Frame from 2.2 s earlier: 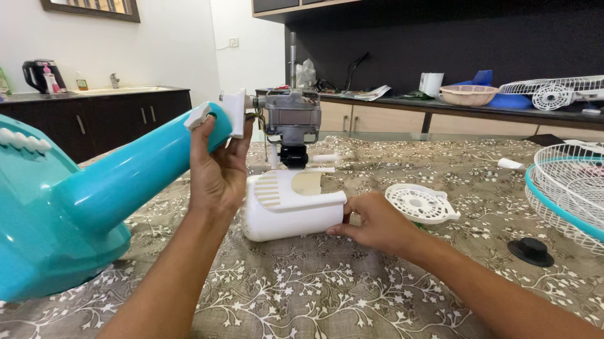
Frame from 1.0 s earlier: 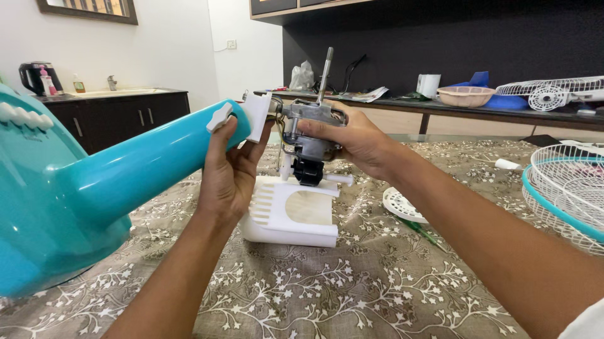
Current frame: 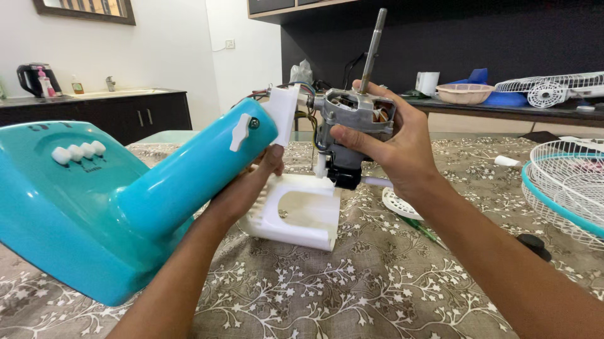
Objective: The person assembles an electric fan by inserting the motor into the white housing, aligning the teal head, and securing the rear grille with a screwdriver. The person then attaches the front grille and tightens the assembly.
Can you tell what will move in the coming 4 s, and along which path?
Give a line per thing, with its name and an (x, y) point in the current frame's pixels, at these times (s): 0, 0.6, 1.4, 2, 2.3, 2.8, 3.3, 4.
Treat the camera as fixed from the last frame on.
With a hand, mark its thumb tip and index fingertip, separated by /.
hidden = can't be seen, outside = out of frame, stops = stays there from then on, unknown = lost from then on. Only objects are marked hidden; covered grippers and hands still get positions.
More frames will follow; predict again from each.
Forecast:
teal fan stand with attached metal motor: (189, 174) (203, 175) (228, 167) (244, 167) (239, 169) (240, 167) (241, 155) (245, 154)
white plastic motor housing: (293, 212) (308, 198) (314, 198) (315, 204) (317, 207) stops
left hand: (281, 147)/(277, 173) (303, 216)/(282, 157) (308, 207)/(289, 170) (303, 203)/(287, 168) (305, 200)/(292, 177) (297, 188)/(285, 177) (289, 176)/(295, 170) (294, 176)/(296, 174)
right hand: (336, 137)/(350, 89) (344, 140)/(359, 97) (379, 139)/(385, 97) (402, 162)/(393, 120) (395, 168)/(390, 130) (389, 174)/(383, 136) (389, 176)/(381, 138) (391, 176)/(383, 149)

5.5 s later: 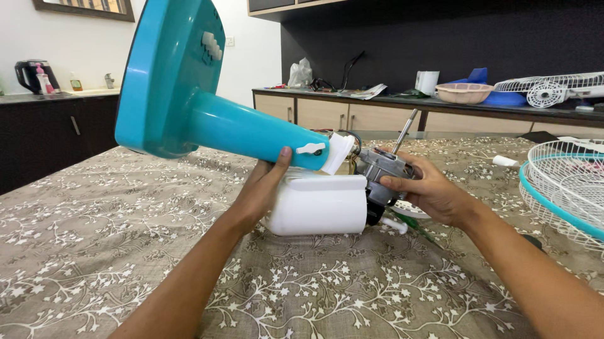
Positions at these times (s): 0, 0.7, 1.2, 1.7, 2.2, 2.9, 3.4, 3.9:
teal fan stand with attached metal motor: (250, 132) (253, 149) (264, 155) (263, 149) (257, 145) (330, 115) (339, 130) (332, 139)
white plastic motor housing: (317, 203) (308, 196) (319, 194) (314, 189) (308, 181) (343, 171) (298, 173) (275, 183)
left hand: (286, 148)/(281, 146) (286, 155)/(292, 168) (301, 167)/(298, 181) (271, 152)/(272, 177) (279, 150)/(290, 161) (322, 147)/(302, 156) (286, 153)/(268, 151) (260, 162)/(245, 160)
right hand: (387, 182)/(376, 154) (370, 154)/(361, 169) (379, 155)/(367, 172) (365, 157)/(357, 171) (358, 141)/(347, 161) (416, 140)/(398, 146) (373, 153)/(365, 159) (333, 174)/(332, 177)

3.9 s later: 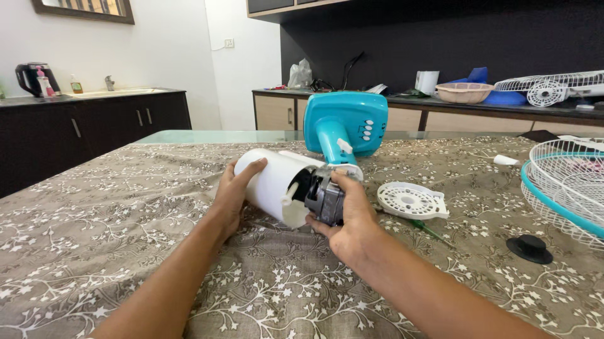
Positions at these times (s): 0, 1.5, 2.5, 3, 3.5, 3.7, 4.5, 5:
left hand: (261, 163)/(246, 161) (287, 203)/(239, 159) (294, 198)/(248, 161) (303, 192)/(245, 159) (306, 184)/(249, 156) (305, 186)/(248, 156) (314, 193)/(251, 159) (308, 202)/(250, 154)
right hand: (335, 175)/(333, 178) (323, 178)/(328, 193) (324, 177)/(334, 187) (324, 173)/(328, 184) (325, 177)/(327, 188) (324, 176)/(322, 188) (328, 177)/(332, 190) (332, 174)/(325, 182)

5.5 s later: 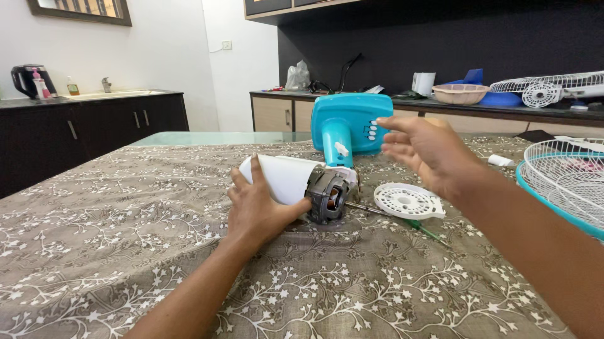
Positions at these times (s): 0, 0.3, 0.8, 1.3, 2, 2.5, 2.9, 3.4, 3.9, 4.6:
teal fan stand with attached metal motor: (336, 139) (336, 139) (340, 140) (366, 132) (398, 166) (405, 163) (395, 168) (398, 166) stops
white plastic motor housing: (281, 181) (284, 182) (277, 181) (277, 180) (286, 172) (284, 170) (281, 169) (281, 166) (277, 154) (278, 163)
left hand: (305, 208)/(249, 159) (313, 209)/(257, 155) (337, 223)/(289, 159) (305, 230)/(287, 162) (268, 218)/(273, 159) (267, 216)/(265, 160) (267, 161)/(253, 174) (255, 191)/(252, 170) (250, 186)/(246, 159) (253, 189)/(254, 159)
right hand: (380, 123)/(394, 127) (359, 140)/(376, 160) (338, 158)/(333, 161) (335, 159)/(340, 159) (341, 170)/(365, 184) (346, 176)/(382, 161) (310, 230)/(319, 200) (309, 224)/(319, 200) (301, 215)/(313, 189) (306, 218)/(320, 192)

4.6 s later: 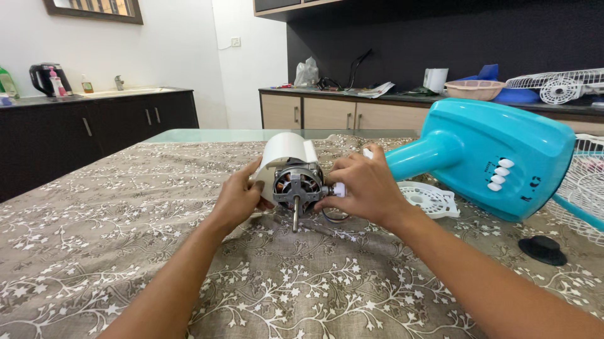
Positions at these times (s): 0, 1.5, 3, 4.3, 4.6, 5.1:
teal fan stand with attached metal motor: (415, 158) (419, 160) (427, 152) (431, 156) (433, 155) (429, 151)
white plastic motor housing: (287, 158) (297, 164) (298, 157) (300, 172) (301, 171) (294, 169)
left hand: (262, 184)/(263, 154) (278, 208)/(274, 168) (272, 197)/(273, 163) (305, 196)/(275, 165) (302, 191)/(274, 176) (300, 188)/(285, 166)
right hand: (316, 213)/(330, 187) (317, 202)/(333, 183) (362, 187)/(364, 157) (356, 191)/(364, 162) (358, 190)/(364, 159) (357, 192)/(361, 157)

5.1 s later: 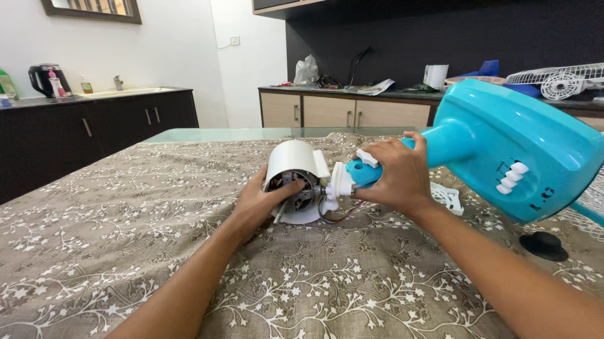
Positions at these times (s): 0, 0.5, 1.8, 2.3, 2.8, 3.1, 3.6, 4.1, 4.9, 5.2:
teal fan stand with attached metal motor: (429, 149) (425, 147) (411, 159) (406, 161) stops
white plastic motor housing: (293, 168) (292, 168) (287, 179) stops
left hand: (300, 187)/(284, 165) (296, 194)/(270, 163) (256, 173)/(257, 178) (256, 174)/(267, 171) (256, 173)/(264, 171) (256, 173)/(265, 170) (256, 172)/(265, 170) (256, 173)/(264, 169) (259, 171)/(269, 167) (255, 171)/(263, 167)
right hand: (357, 190)/(361, 156) (355, 191)/(357, 160) (354, 205)/(349, 173) (321, 218)/(320, 181) (317, 221)/(323, 191) (306, 226)/(319, 192) (301, 219)/(312, 196) (301, 218)/(326, 152) (301, 221)/(300, 163) (310, 222)/(314, 158)

